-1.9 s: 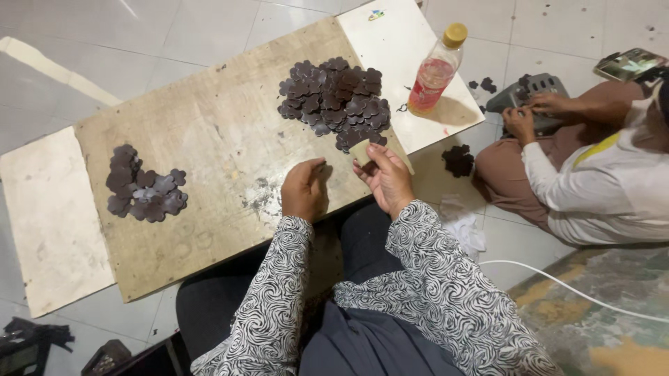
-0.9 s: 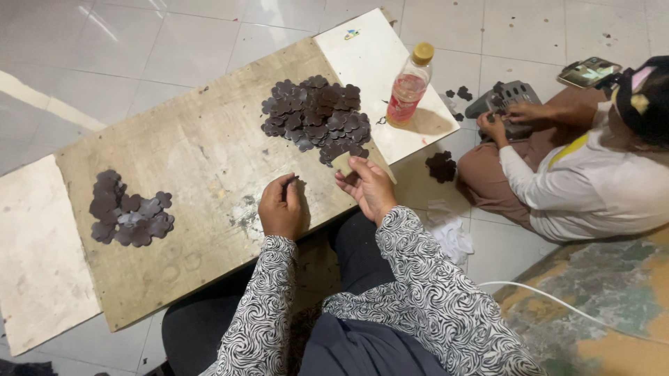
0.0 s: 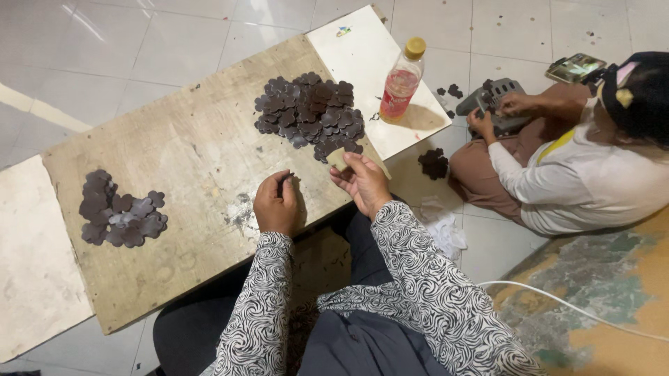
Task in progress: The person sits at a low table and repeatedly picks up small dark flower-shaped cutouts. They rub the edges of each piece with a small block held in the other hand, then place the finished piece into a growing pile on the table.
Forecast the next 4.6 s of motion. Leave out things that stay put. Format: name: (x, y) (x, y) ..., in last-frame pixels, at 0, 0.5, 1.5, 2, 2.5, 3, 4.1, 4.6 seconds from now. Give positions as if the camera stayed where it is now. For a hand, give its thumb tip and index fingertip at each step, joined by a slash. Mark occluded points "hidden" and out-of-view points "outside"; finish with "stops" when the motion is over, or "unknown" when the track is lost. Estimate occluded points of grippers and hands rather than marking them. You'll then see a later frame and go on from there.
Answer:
small pale yellow block: (338, 159) (336, 158) (334, 161) (330, 162) (329, 159) (326, 160) (258, 209) (271, 195)
dark brown flower cutout: (287, 175) (287, 175) (289, 180) (281, 180) (279, 180) (278, 179) (260, 215) (269, 212)
left hand: (287, 179)/(286, 173) (286, 178)/(285, 173) (286, 180)/(284, 174) (280, 182)/(279, 175) (278, 183)/(278, 176) (278, 181)/(277, 174) (265, 220)/(275, 201) (264, 222)/(270, 202)
right hand: (346, 151)/(342, 153) (344, 151)/(340, 153) (343, 153)/(337, 155) (338, 153)/(335, 156) (337, 151)/(334, 154) (334, 150)/(330, 154) (271, 219)/(257, 205) (280, 206)/(271, 193)

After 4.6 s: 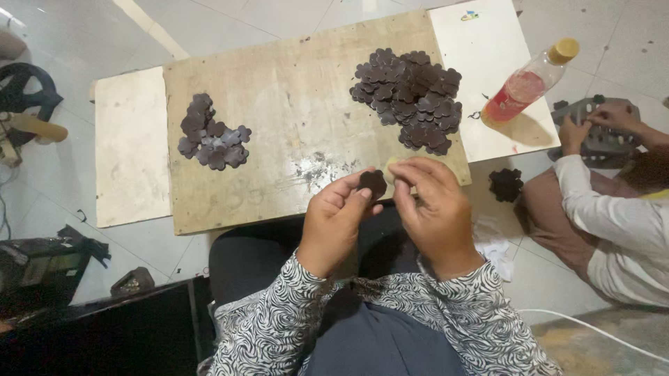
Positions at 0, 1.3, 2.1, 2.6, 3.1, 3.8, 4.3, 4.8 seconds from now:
small pale yellow block: (391, 167) (356, 195) (351, 198) (315, 204) (338, 201) (328, 203) (342, 199) (333, 204)
dark brown flower cutout: (372, 184) (357, 183) (344, 199) (323, 205) (339, 202) (338, 192) (336, 198) (338, 206)
left hand: (366, 192)/(375, 174) (346, 191)/(363, 175) (340, 204)/(346, 183) (335, 208)/(339, 184) (343, 213)/(347, 181) (322, 200)/(341, 178) (320, 198)/(337, 178) (346, 210)/(355, 188)
right hand: (395, 181)/(393, 166) (360, 212)/(360, 198) (361, 212)/(362, 193) (331, 216)/(332, 200) (350, 208)/(348, 196) (336, 218)/(331, 203) (349, 208)/(348, 194) (347, 210)/(346, 197)

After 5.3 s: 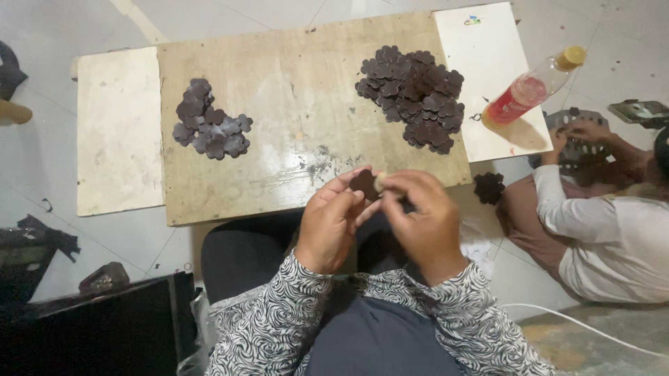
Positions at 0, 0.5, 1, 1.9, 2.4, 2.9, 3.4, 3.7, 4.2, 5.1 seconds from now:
small pale yellow block: (380, 183) (364, 191) (391, 170) (372, 181) (368, 194) (380, 179) (396, 172) (381, 180) (393, 176) (366, 188)
left hand: (357, 193)/(369, 170) (354, 187)/(362, 166) (365, 187)/(379, 171) (354, 188)/(368, 164) (334, 179)/(352, 168) (340, 183)/(358, 173) (364, 194)/(370, 173) (370, 201)/(377, 180) (363, 197)/(370, 173) (354, 199)/(369, 176)
right hand: (389, 195)/(390, 182) (368, 202)/(370, 189) (396, 183)/(398, 170) (379, 192)/(379, 179) (376, 202)/(373, 189) (385, 194)/(382, 181) (397, 186)/(395, 174) (387, 186)/(385, 173) (397, 191)/(396, 178) (374, 193)/(375, 178)

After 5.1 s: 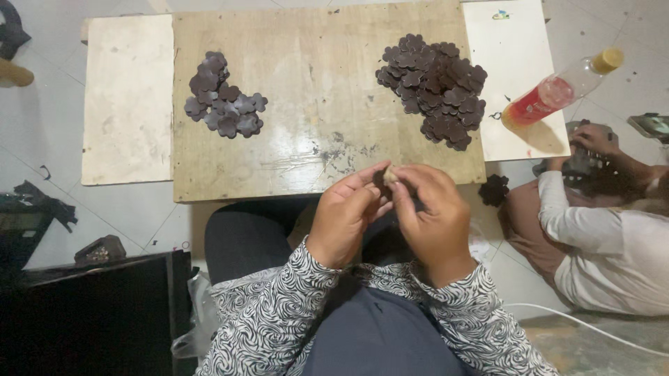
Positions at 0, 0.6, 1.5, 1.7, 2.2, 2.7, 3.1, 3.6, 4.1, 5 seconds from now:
small pale yellow block: (390, 176) (407, 171) (442, 138) (453, 132) (451, 132) (450, 132) (448, 133) (353, 166) (347, 181) (387, 172)
dark brown flower cutout: (382, 182) (383, 177) (254, 127) stops
dark brown flower cutout: hidden hidden hidden hidden hidden (404, 91) (374, 141) (352, 159) (345, 177) (369, 171)
left hand: (375, 188)/(391, 165) (375, 186)/(384, 161) (267, 136)/(228, 121) (316, 144)/(285, 116) (414, 93)/(397, 88) (403, 95)/(401, 92) (368, 143)/(365, 140) (352, 170)/(359, 154) (351, 185)/(361, 168) (368, 181)/(378, 162)
right hand: (398, 182)/(401, 168) (406, 178)/(416, 161) (451, 136)/(450, 133) (463, 130)/(462, 127) (462, 130)/(463, 125) (460, 128)/(461, 123) (459, 128)/(458, 124) (360, 175)/(359, 162) (351, 190)/(351, 171) (393, 177)/(394, 164)

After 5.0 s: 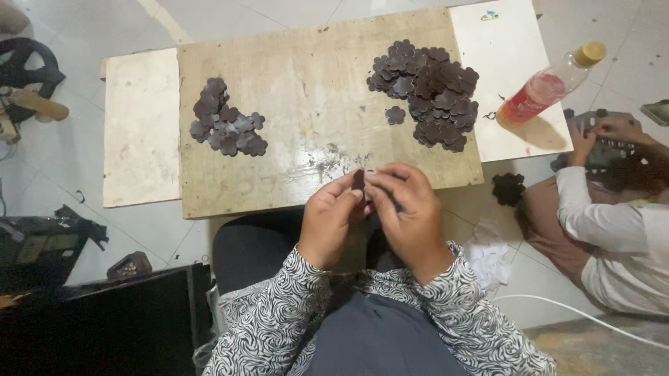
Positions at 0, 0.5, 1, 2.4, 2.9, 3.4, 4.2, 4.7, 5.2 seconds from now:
small pale yellow block: (369, 183) (381, 179) (373, 188) (367, 192) (370, 193) (378, 189) (366, 191) (360, 192) (383, 184)
dark brown flower cutout: (359, 182) (364, 184) (362, 181) (359, 181) (360, 197) (369, 197) (357, 189) (359, 184) (358, 192)
left hand: (357, 192)/(367, 172) (351, 195)/(360, 180) (362, 199)/(367, 177) (350, 190)/(356, 176) (363, 205)/(374, 174) (368, 208)/(377, 182) (349, 193)/(366, 172) (349, 192)/(362, 170) (348, 196)/(363, 177)
right hand: (376, 187)/(375, 175) (384, 184)/(384, 173) (371, 194)/(374, 174) (377, 204)/(378, 193) (369, 202)/(374, 191) (379, 189)/(381, 180) (372, 201)/(371, 190) (369, 201)/(368, 191) (382, 194)/(382, 183)

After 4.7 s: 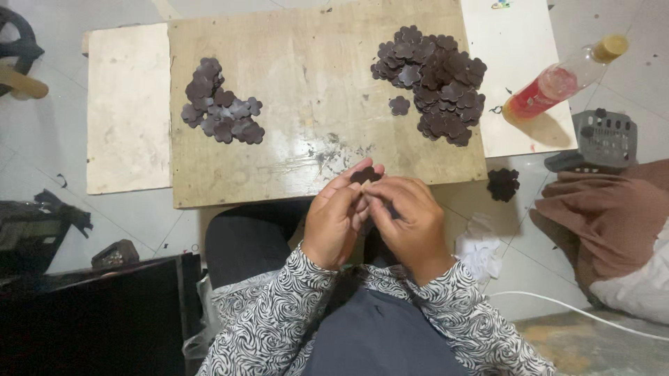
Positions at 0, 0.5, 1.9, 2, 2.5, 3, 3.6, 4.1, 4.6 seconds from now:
small pale yellow block: (367, 186) (391, 178) (382, 192) (388, 187) (415, 169) (428, 147) (448, 134) (445, 132) (441, 134)
dark brown flower cutout: (365, 176) (364, 185) (358, 197) (369, 188) (371, 183) (242, 131) stops
dark brown flower cutout: (399, 106) (399, 106) (399, 106) (399, 106) (399, 106) (399, 106) (399, 106) (399, 135) (363, 228)
left hand: (353, 185)/(367, 162) (351, 189)/(367, 169) (370, 196)/(375, 188) (375, 196)/(377, 183) (363, 188)/(370, 176) (258, 139)/(235, 130) (402, 116)/(390, 97) (407, 135)/(401, 131) (366, 230)/(363, 228)
right hand: (375, 195)/(376, 184) (389, 188)/(390, 177) (378, 185)/(380, 174) (384, 177)/(385, 166) (414, 171)/(417, 160) (432, 146)/(434, 140) (463, 130)/(455, 125) (460, 130)/(453, 126) (455, 128)/(449, 126)

